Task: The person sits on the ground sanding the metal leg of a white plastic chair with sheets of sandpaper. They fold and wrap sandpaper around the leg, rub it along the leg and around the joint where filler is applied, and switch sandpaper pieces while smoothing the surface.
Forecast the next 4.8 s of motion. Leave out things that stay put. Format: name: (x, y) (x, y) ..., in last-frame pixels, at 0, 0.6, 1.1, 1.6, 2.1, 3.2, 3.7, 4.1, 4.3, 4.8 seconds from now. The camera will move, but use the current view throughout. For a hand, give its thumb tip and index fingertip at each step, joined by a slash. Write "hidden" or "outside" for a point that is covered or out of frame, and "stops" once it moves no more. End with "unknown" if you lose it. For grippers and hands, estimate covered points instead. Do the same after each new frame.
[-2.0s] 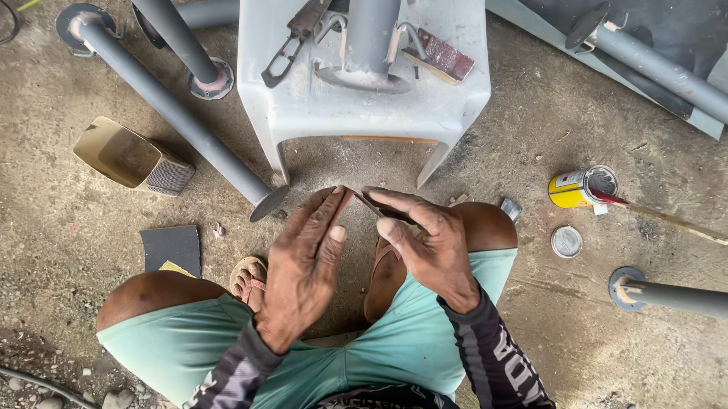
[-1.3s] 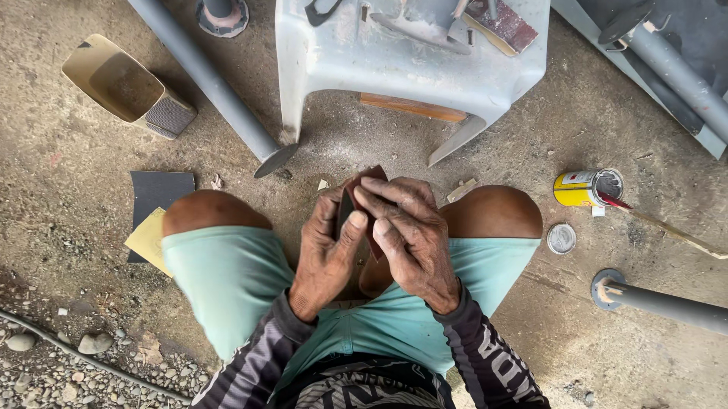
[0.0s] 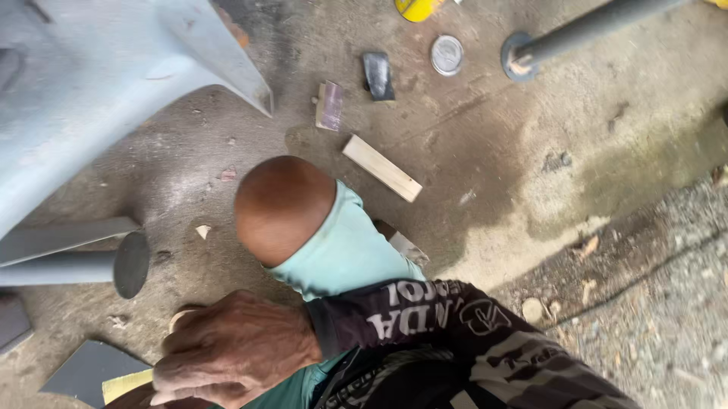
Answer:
red sandpaper sheet: hidden outside outside (6, 385) (6, 381) outside (70, 360) (95, 348) (72, 378) (67, 381)
metal knife: outside outside outside outside outside (137, 266) (95, 287) outside outside (38, 371)
left hand: (159, 364)/(164, 355) outside outside outside outside outside (49, 398)/(27, 347) (96, 394)/(78, 337) outside/(6, 379) outside/(74, 352)
right hand: (188, 383)/(179, 373) outside outside outside (110, 241)/(105, 249) (224, 219)/(177, 210) (185, 224)/(80, 198) (205, 259)/(75, 325) (188, 266)/(46, 348) (142, 297)/(14, 287)

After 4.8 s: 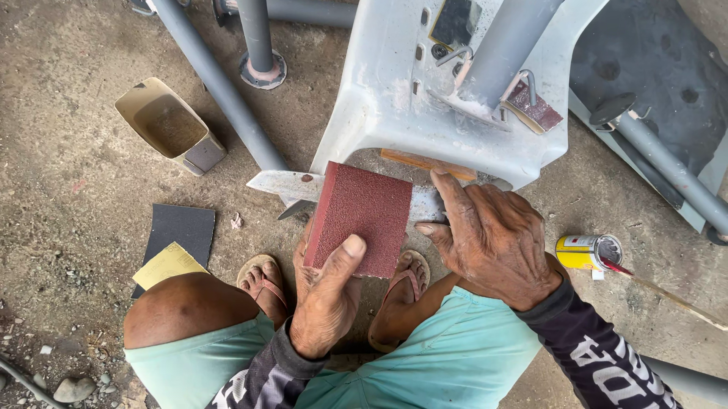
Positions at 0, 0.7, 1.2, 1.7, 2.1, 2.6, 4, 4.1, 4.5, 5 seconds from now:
red sandpaper sheet: (359, 219) (378, 221) (378, 252) (310, 261) (289, 252) (287, 251) (368, 336) (340, 399) (238, 318) (58, 274)
metal knife: (419, 203) (433, 189) (471, 208) (476, 234) (448, 255) (444, 258) (433, 285) (472, 269) (620, 210) hidden
left hand: (352, 248)/(360, 212) (388, 242)/(409, 226) (384, 282)/(399, 271) (302, 294)/(328, 265) (256, 292)/(310, 245) (258, 293)/(311, 244) (347, 381)/(363, 372) (343, 388)/(352, 368) (249, 327)/(243, 304) (101, 304)/(59, 275)
right hand: (424, 225)/(442, 168) (453, 199)/(495, 179) (508, 215)/(537, 187) (534, 253)/(568, 237) (504, 272)/(534, 254) (488, 275)/(514, 254) (492, 254)/(528, 254) (562, 215)/(584, 232) (603, 247)/(597, 261) (566, 242)/(579, 246)

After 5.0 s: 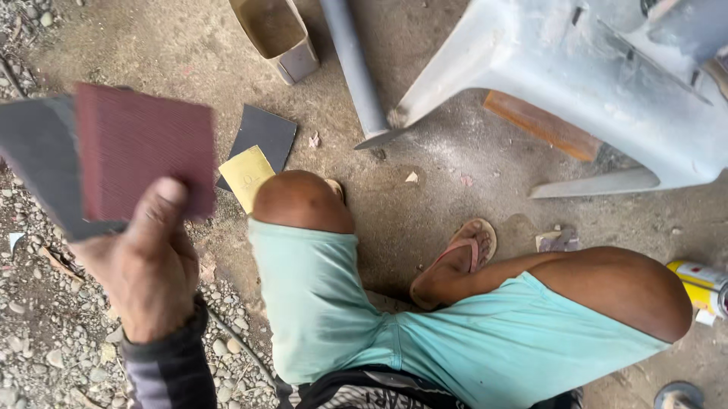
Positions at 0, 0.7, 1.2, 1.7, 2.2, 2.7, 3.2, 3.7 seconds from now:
red sandpaper sheet: (146, 150) (519, 244) (504, 226) (501, 243) (522, 233) (508, 228) (506, 230) (513, 245)
dark-backed sandpaper piece: (45, 159) (253, 164) (268, 149) stops
left hand: (178, 189)/(148, 151) (243, 172)/(264, 166) (218, 179)/(226, 146) (516, 320)/(527, 202) (521, 326)/(549, 200) (509, 253)/(516, 198) (511, 258)/(515, 200) (513, 254)/(525, 218)
right hand: (693, 269)/(709, 279) (555, 225)/(553, 221) (551, 235)/(538, 222) (475, 307)/(477, 259) (508, 291)/(567, 210) (519, 279)/(540, 217) (523, 252)/(525, 226) (555, 266)/(542, 209)

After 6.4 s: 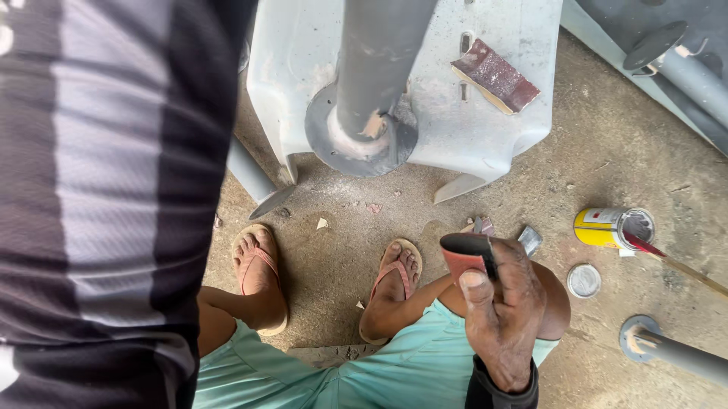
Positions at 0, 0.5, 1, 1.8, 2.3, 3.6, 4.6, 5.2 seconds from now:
red sandpaper sheet: (469, 257) (463, 250) (462, 235) (631, 300) (630, 134) (499, 120) (422, 74) (427, 80)
gray metal leg with flange and hooks: hidden hidden hidden (200, 395) (272, 304) (356, 214) (402, 226) (412, 222)
right hand: (467, 268)/(465, 241) (461, 257)/(463, 233) (481, 242)/(463, 217) (639, 313)/(700, 266) (633, 203)/(656, 126) (494, 125)/(527, 110) (447, 103)/(435, 92) (452, 84)/(437, 74)

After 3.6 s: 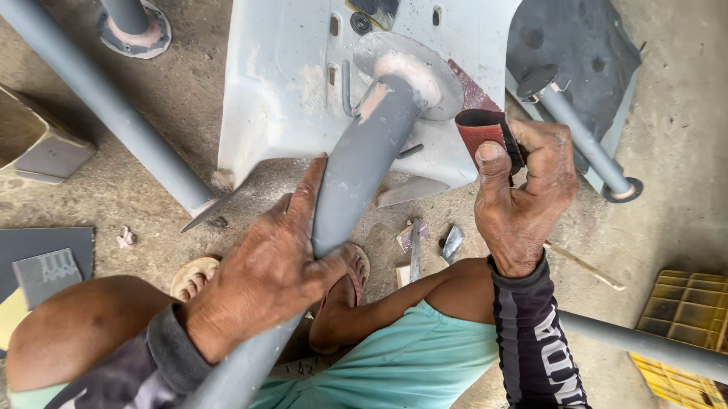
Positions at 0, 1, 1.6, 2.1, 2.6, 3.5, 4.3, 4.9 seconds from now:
red sandpaper sheet: (487, 136) (414, 86) (425, 94) (406, 86) (407, 87) (437, 95) (410, 88) (444, 98)
gray metal leg with flange and hooks: (324, 222) (367, 228) (375, 223) (369, 222) (372, 227) (372, 219) (367, 225) (376, 217)
left hand: (341, 258)/(307, 163) (363, 277)/(334, 180) (363, 282)/(337, 182) (361, 278)/(332, 175) (357, 284)/(333, 180) (363, 277)/(335, 176) (362, 273)/(329, 176) (366, 272)/(336, 170)
right hand: (486, 140)/(508, 128) (435, 116)/(430, 106) (445, 100)/(441, 90) (445, 118)/(438, 109) (443, 114)/(439, 101) (441, 101)/(441, 89) (434, 112)/(435, 109) (454, 91)/(447, 76)

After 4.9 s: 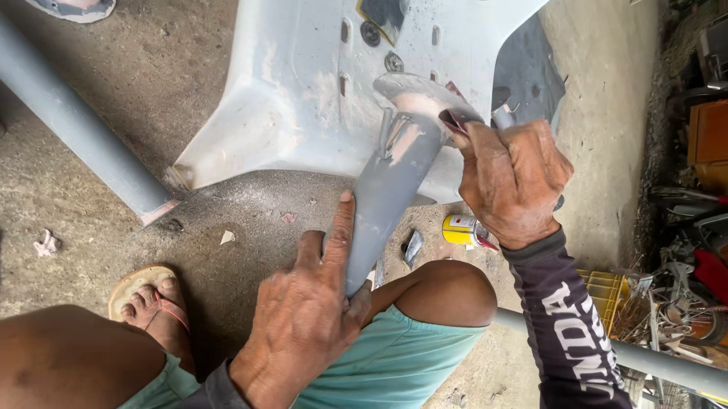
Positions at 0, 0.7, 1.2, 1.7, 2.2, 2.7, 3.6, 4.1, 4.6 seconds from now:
red sandpaper sheet: (454, 123) (479, 187) (453, 246) (442, 250) (458, 134) (459, 133) (437, 109) (457, 131) (413, 99)
gray metal leg with flange and hooks: (370, 233) (368, 228) (335, 245) (335, 245) (380, 217) (386, 215) (377, 213) stops
left hand: (362, 291)/(336, 185) (395, 276)/(352, 179) (455, 265)/(441, 227) (438, 272)/(429, 235) (389, 259)/(342, 170) (386, 261)/(347, 173) (384, 254)/(344, 163) (385, 256)/(343, 176) (385, 249)/(343, 173)
right hand: (462, 117)/(461, 104) (496, 163)/(491, 154) (493, 244)/(444, 218) (454, 253)/(432, 234) (460, 151)/(487, 143) (454, 126)/(467, 119) (455, 133)/(458, 124) (450, 126)/(460, 115) (448, 127)/(448, 113)

